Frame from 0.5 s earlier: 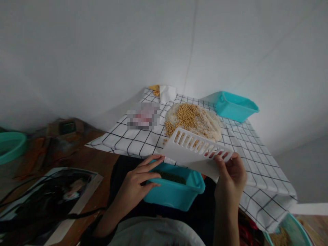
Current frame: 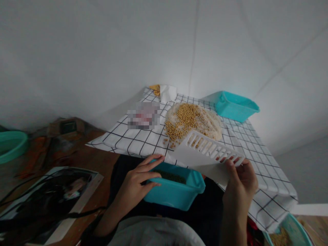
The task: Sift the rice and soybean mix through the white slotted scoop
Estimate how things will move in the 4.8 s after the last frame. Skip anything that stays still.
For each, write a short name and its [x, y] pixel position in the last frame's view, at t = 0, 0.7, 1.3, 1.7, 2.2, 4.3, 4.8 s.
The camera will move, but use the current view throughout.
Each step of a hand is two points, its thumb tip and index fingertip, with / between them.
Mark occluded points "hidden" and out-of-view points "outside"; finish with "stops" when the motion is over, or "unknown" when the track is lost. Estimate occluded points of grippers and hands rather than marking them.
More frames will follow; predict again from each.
white slotted plastic scoop: [208, 156] [195, 147] [216, 142] [234, 142] [220, 162] [206, 110] [202, 112]
teal plastic tub with beans: [172, 184] [172, 185] [173, 184] [173, 184] [175, 191] hidden hidden
left hand: [158, 178]/[162, 182] [158, 177]/[161, 181] [159, 178]/[163, 179] [155, 181]/[160, 186] [147, 194]/[158, 195] unknown
right hand: [230, 160]/[234, 165] [214, 146]/[219, 151] [237, 145]/[243, 152] [254, 149]/[258, 156] [238, 179]/[238, 169] [213, 111]/[219, 111] unknown

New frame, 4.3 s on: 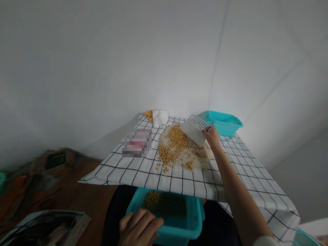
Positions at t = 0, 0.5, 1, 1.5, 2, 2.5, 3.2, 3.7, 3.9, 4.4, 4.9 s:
white slotted plastic scoop: [196, 130] [192, 132] [188, 135] [185, 134] [170, 134] [161, 137] [158, 146] [180, 133] [189, 146] [178, 159] [176, 170]
teal plastic tub with beans: hidden hidden [165, 216] [165, 216] [161, 215] [161, 215] [158, 212] [159, 212] [158, 213] [156, 213] [153, 213]

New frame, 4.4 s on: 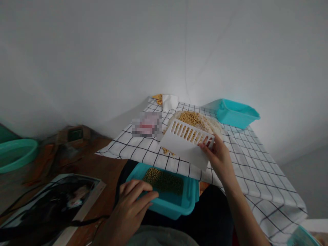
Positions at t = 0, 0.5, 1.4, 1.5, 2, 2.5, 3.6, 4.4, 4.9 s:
white slotted plastic scoop: [187, 143] [184, 154] [191, 146] [191, 147] [189, 151] [192, 151] [189, 154] [195, 153] [191, 145]
left hand: [147, 195]/[157, 198] [145, 194]/[153, 196] [145, 193]/[154, 197] [145, 193]/[154, 197] [145, 193]/[155, 197] [147, 195]/[158, 199] [147, 194]/[156, 198] [146, 193]/[155, 198] [141, 192]/[150, 195]
right hand: [200, 144]/[203, 142] [198, 155]/[203, 155] [205, 150]/[207, 144] [206, 150]/[207, 146] [203, 154]/[206, 149] [206, 155]/[208, 152] [204, 158]/[209, 158] [209, 156]/[214, 155] [202, 150]/[207, 148]

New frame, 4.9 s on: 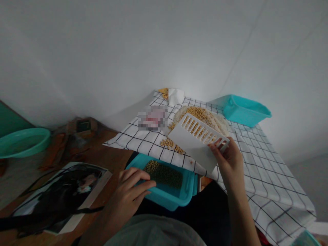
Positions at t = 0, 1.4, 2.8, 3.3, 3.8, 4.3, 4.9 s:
white slotted plastic scoop: [198, 141] [199, 141] [194, 134] [183, 140] [217, 138] [209, 145] [204, 154]
teal plastic tub with beans: [162, 180] [163, 181] [162, 182] [158, 180] [170, 188] stops
left hand: [148, 183]/[155, 186] [148, 183]/[157, 187] [146, 182]/[154, 187] [145, 181]/[152, 184] [157, 188]/[164, 196] [155, 187]/[165, 193] [156, 187]/[164, 193]
right hand: [210, 146]/[215, 144] [212, 146]/[215, 145] [204, 141]/[209, 142] [198, 146]/[200, 146] [230, 144]/[237, 147] [222, 151]/[227, 153] [222, 159]/[226, 158]

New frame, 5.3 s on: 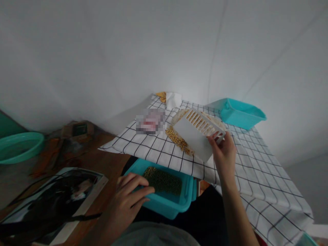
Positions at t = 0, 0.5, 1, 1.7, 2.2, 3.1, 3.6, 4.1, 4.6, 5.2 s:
white slotted plastic scoop: [198, 135] [185, 135] [188, 136] [183, 141] [181, 145] [214, 138] [204, 139] [205, 142] [197, 146] [193, 147]
teal plastic tub with beans: [161, 187] [155, 184] [162, 188] [167, 192] [164, 189] [171, 191] [175, 193] [171, 188] stops
left hand: [145, 189]/[153, 193] [140, 188]/[148, 189] [147, 191]/[155, 194] [152, 192]/[161, 199] [149, 187]/[158, 194] [156, 190]/[163, 196] [159, 189]/[167, 196] [156, 185]/[163, 188] stops
right hand: [209, 137]/[214, 138] [197, 140]/[201, 139] [200, 142]/[204, 145] [195, 148]/[200, 149] [194, 150]/[198, 150] [224, 146]/[230, 150] [216, 146]/[219, 148] [218, 150]/[223, 152] [211, 154]/[215, 155] [207, 154]/[211, 155]

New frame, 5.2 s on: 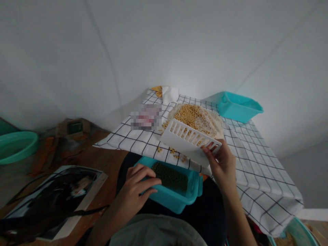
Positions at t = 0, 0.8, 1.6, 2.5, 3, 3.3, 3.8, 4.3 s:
white slotted plastic scoop: [190, 142] [188, 144] [199, 140] [194, 142] [194, 143] [191, 146] [193, 147] [191, 150]
teal plastic tub with beans: [169, 184] [166, 182] [173, 189] [170, 185] stops
left hand: [154, 181]/[161, 185] [155, 180]/[159, 183] [161, 187]/[166, 194] [157, 183]/[163, 188] stops
right hand: [204, 148]/[208, 149] [202, 150]/[206, 152] [212, 146]/[217, 148] [209, 148]/[212, 149] [208, 150]/[212, 150] [206, 152]/[210, 152] [207, 152]/[211, 153] [207, 155]/[211, 155]

